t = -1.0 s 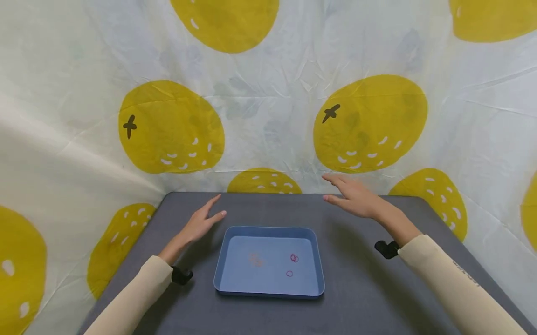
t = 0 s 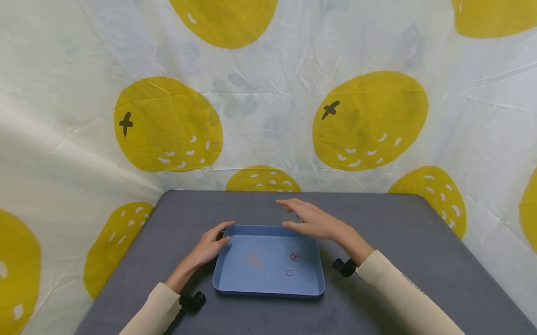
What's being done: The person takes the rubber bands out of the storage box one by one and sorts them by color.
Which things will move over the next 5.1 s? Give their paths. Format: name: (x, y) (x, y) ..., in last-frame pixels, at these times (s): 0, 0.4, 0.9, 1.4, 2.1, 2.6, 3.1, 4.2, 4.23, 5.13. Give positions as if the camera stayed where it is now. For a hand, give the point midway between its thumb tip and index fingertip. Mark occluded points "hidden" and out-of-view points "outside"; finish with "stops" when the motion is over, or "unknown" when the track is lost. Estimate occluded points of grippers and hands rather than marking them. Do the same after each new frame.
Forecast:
orange rubber band: (253, 257) (253, 257) (253, 257) (253, 257) (253, 257) (252, 255) (253, 252) (279, 234) (281, 234) (338, 229)
right hand: (285, 215) (270, 222) (261, 235) (258, 248) (254, 254) (255, 254) (256, 250) (283, 233) (285, 233) (345, 229)

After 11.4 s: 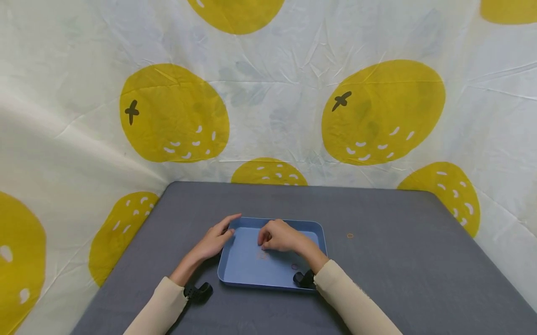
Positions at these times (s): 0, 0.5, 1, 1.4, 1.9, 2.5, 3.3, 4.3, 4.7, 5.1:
orange rubber band: (263, 251) (263, 250) (263, 248) (271, 240) (289, 234) (314, 228) (336, 223) (362, 224) (362, 234) (360, 236)
right hand: (266, 248) (266, 249) (267, 246) (276, 240) (294, 234) (319, 228) (343, 222) (368, 223) (368, 233) (366, 237)

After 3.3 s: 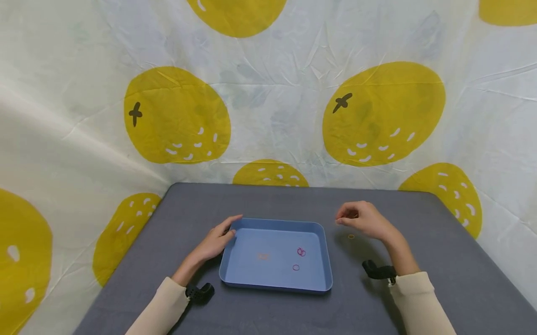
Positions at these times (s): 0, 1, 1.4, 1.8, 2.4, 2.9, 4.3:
orange rubber band: (337, 224) (363, 225) (363, 235) stops
right hand: (344, 223) (369, 224) (369, 234) (368, 238) (367, 238) (367, 236) (350, 218)

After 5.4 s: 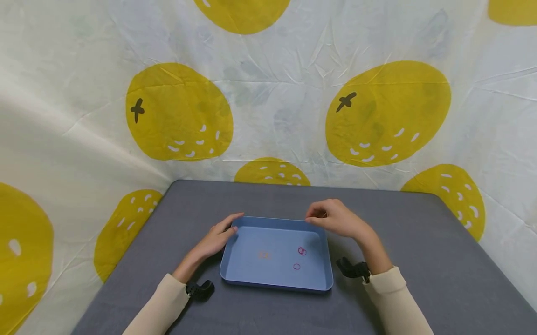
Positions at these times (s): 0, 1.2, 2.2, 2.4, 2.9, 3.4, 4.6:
orange rubber band: (262, 254) (262, 254) (262, 254) (261, 254) (261, 255) (261, 254) (268, 239)
right hand: (313, 224) (269, 235) (263, 252) (264, 253) (264, 255) (265, 254) (273, 238)

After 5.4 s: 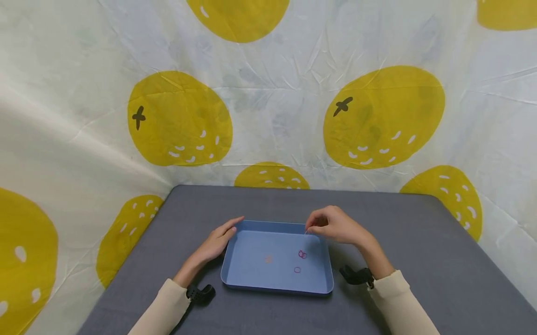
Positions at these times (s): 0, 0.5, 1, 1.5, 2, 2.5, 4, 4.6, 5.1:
orange rubber band: (307, 233) (329, 234) (347, 228) (366, 231) (371, 239) stops
right hand: (313, 233) (336, 233) (355, 227) (374, 230) (380, 239) (379, 241) (379, 234) (365, 226) (354, 224)

